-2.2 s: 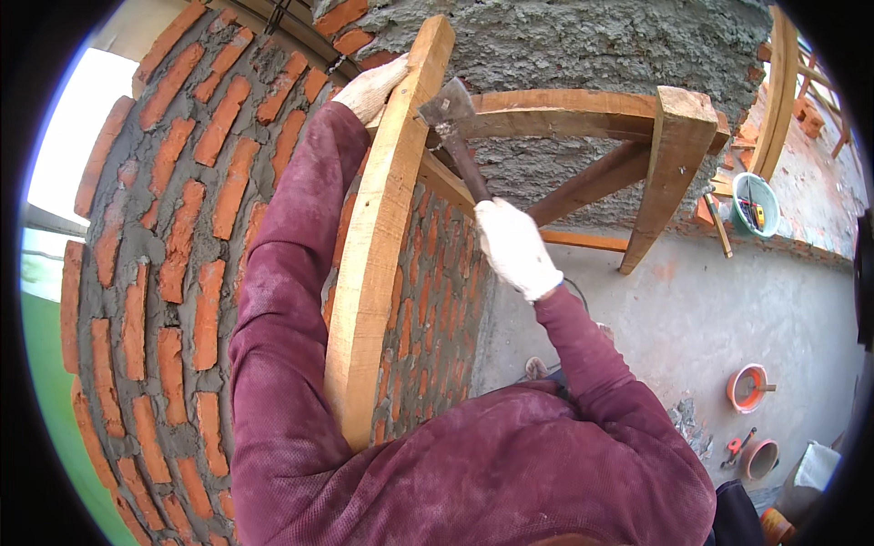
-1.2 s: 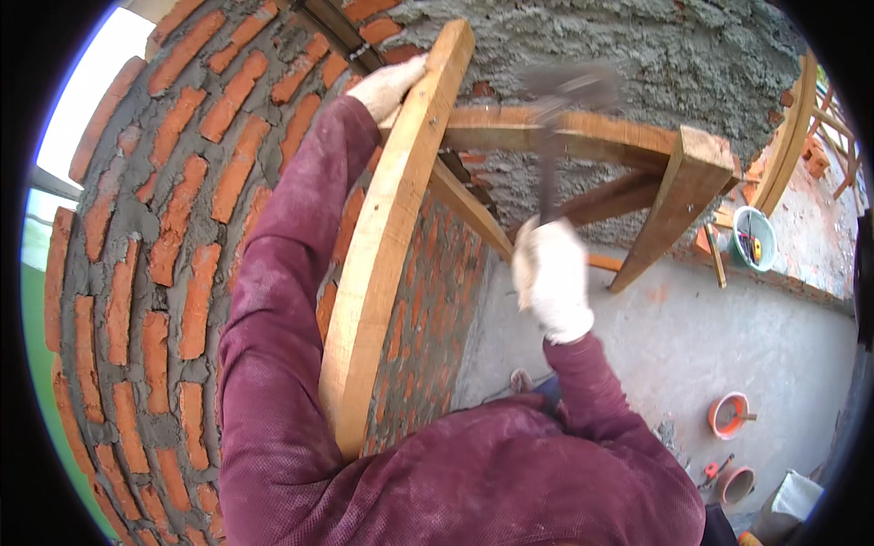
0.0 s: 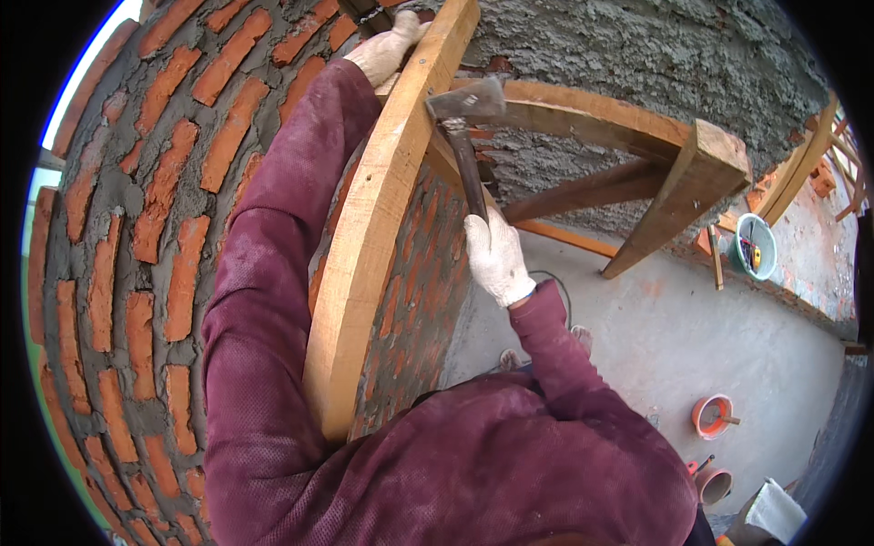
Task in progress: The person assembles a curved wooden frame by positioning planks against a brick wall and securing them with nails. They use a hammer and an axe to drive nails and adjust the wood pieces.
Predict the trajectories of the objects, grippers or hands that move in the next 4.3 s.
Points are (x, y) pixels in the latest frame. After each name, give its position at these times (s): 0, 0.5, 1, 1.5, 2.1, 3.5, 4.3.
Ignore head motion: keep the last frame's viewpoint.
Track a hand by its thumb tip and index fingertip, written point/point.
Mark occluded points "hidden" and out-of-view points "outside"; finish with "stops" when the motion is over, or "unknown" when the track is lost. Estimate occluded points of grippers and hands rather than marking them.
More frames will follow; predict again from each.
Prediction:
small axe with dark metal handle: (460, 136) (502, 132) (605, 271) (639, 332) (709, 384) (733, 398) (798, 298)
left hand: (413, 16)/(438, 27) (405, 10)/(437, 23) (469, 4)/(449, 33) (670, 453)/(674, 384) (710, 332)/(707, 330) (716, 268)/(713, 268) (775, 323)/(767, 322)
right hand: (478, 205)/(484, 191) (495, 225)/(499, 227) (600, 291)/(603, 281) (658, 342)/(658, 337) (697, 408)/(697, 410) (730, 406)/(723, 418) (790, 330)/(786, 329)

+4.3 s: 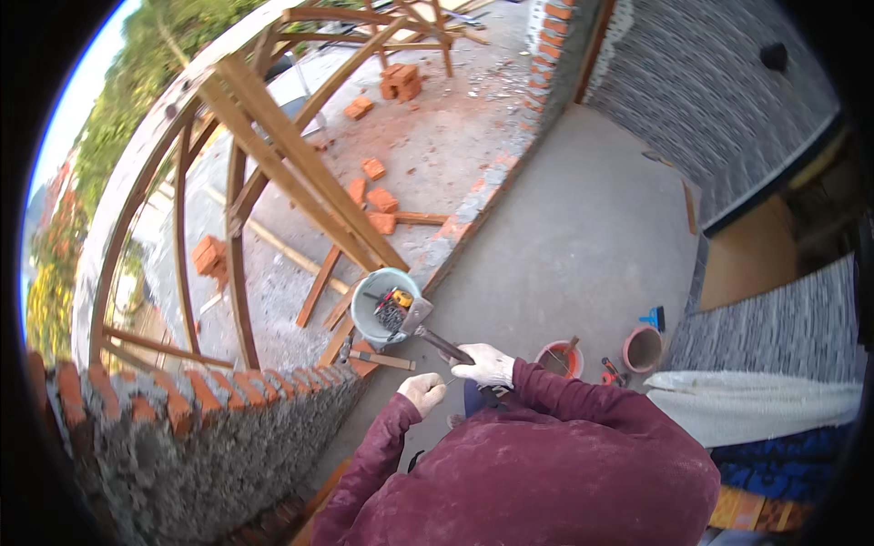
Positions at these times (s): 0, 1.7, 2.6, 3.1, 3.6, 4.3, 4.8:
small axe with dark metal handle: (430, 333) hidden hidden hidden outside (417, 502) outside
left hand: (440, 390)/(436, 395) outside unknown
right hand: (457, 370)/(459, 365) outside outside outside outside (427, 490)/(425, 481) outside

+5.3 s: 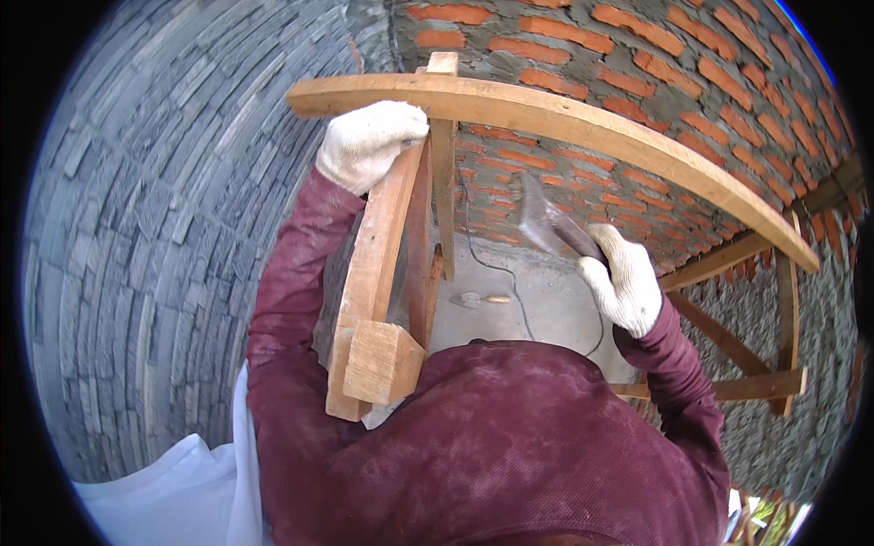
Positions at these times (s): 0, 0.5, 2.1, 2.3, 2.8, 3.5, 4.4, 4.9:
small axe with dark metal handle: (560, 228) (463, 222) (424, 234) (434, 213) (451, 151) (452, 157) (450, 164) (458, 155)
left hand: (409, 138)/(423, 129) (413, 128)/(430, 120) (416, 134)/(428, 126) (418, 131)/(430, 123) (416, 125)/(432, 114) (417, 128)/(429, 116) (440, 52)/(407, 68) (434, 52)/(407, 67)
right hand: (578, 263)/(586, 241) (524, 256)/(539, 220) (502, 241)/(516, 208) (500, 220)/(518, 194) (514, 189)/(534, 169) (506, 192)/(529, 171) (505, 186)/(524, 166) (499, 187)/(527, 170)

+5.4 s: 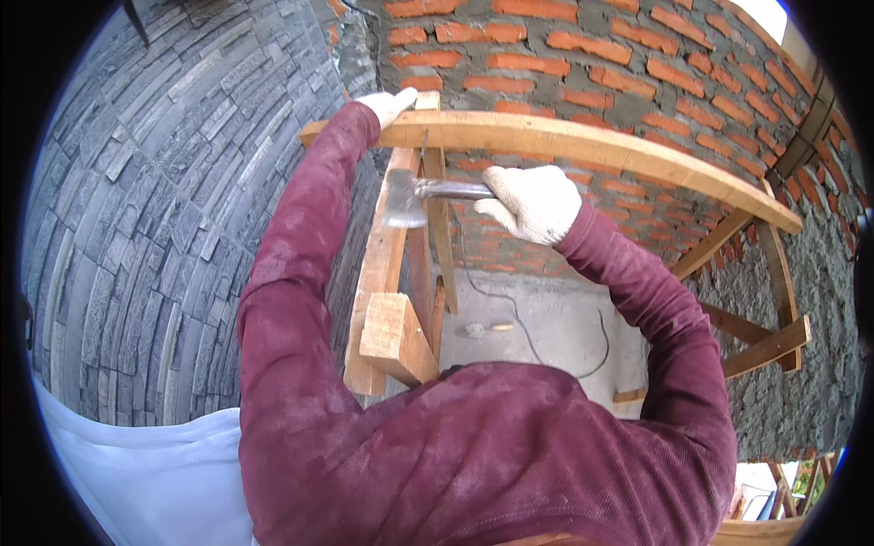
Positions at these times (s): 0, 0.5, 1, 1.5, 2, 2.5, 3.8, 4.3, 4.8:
small axe with dark metal handle: (430, 191) (437, 217) (450, 164) (425, 193) (392, 263) (392, 331) (427, 287) (450, 155) (395, 216)
left hand: (419, 95)/(397, 107) (414, 85)/(421, 96) stops
right hand: (474, 207)/(501, 190) (482, 211)/(505, 194) (491, 187)/(516, 174) (472, 206)/(496, 195) (466, 258)/(478, 225) (467, 289)/(476, 250) (471, 258)/(481, 219) (471, 188)/(500, 176) (455, 229)/(477, 210)

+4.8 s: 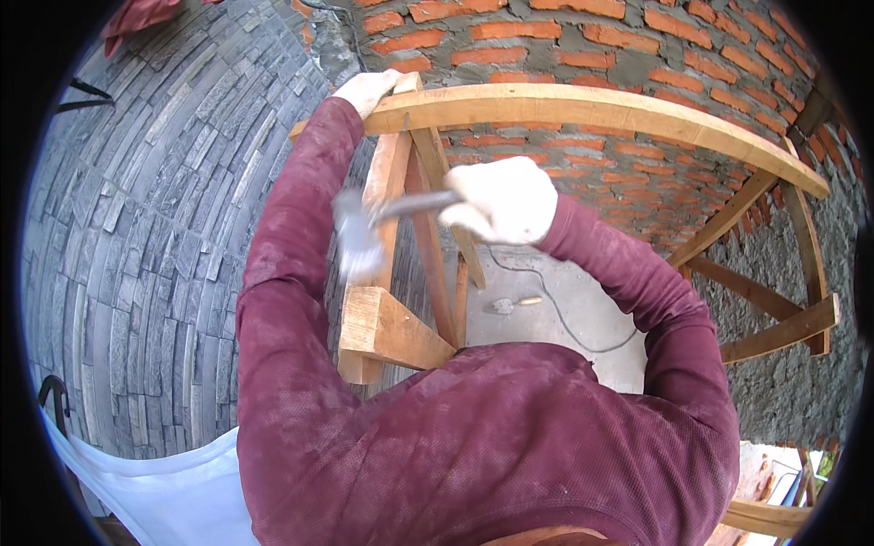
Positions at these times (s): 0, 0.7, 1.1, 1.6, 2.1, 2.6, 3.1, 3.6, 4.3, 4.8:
small axe with dark metal handle: (382, 214) (408, 174) (431, 152) (383, 337) (415, 152) (407, 189) (413, 196) (420, 125) (421, 144) (410, 170)
left hand: (395, 75)/(401, 83) (393, 79)/(402, 77) (398, 74)/(406, 80) (390, 73)/(399, 82) (395, 73)/(402, 78) (393, 69)/(404, 80) (388, 69)/(396, 77) (395, 69)/(399, 74) (400, 68)/(402, 75) (401, 59)/(409, 72)
right hand: (445, 220)/(468, 196) (455, 193)/(480, 176) (477, 176)/(502, 171) (433, 255)/(443, 221) (458, 173)/(482, 162) (470, 200)/(487, 182) (444, 200)/(464, 183) (462, 153)/(488, 148) (465, 159)/(496, 150) (463, 181)/(490, 162)

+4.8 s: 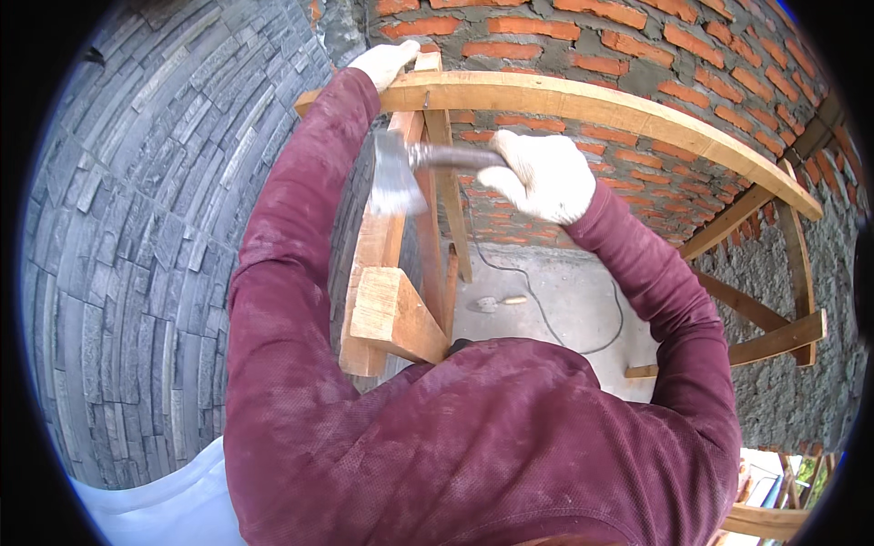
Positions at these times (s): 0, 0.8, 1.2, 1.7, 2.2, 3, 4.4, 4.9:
small axe with dark metal handle: (423, 160) (490, 111) (492, 111) (436, 153) (387, 235) (368, 290) (367, 179) (414, 189)
left hand: (415, 43)/(419, 59) (362, 186)/(384, 165) (357, 218)/(393, 204) (345, 224)/(376, 249) (343, 238)/(369, 247) (337, 241)/(364, 245) (355, 235)/(379, 244) (363, 233)/(378, 243)
right hand: (482, 177)/(508, 159) (520, 104)/(517, 66) (535, 133)/(538, 109) (481, 173)/(494, 155) (465, 220)/(471, 191) (457, 245)/(463, 208) (444, 192)/(463, 175) (472, 184)/(490, 175)

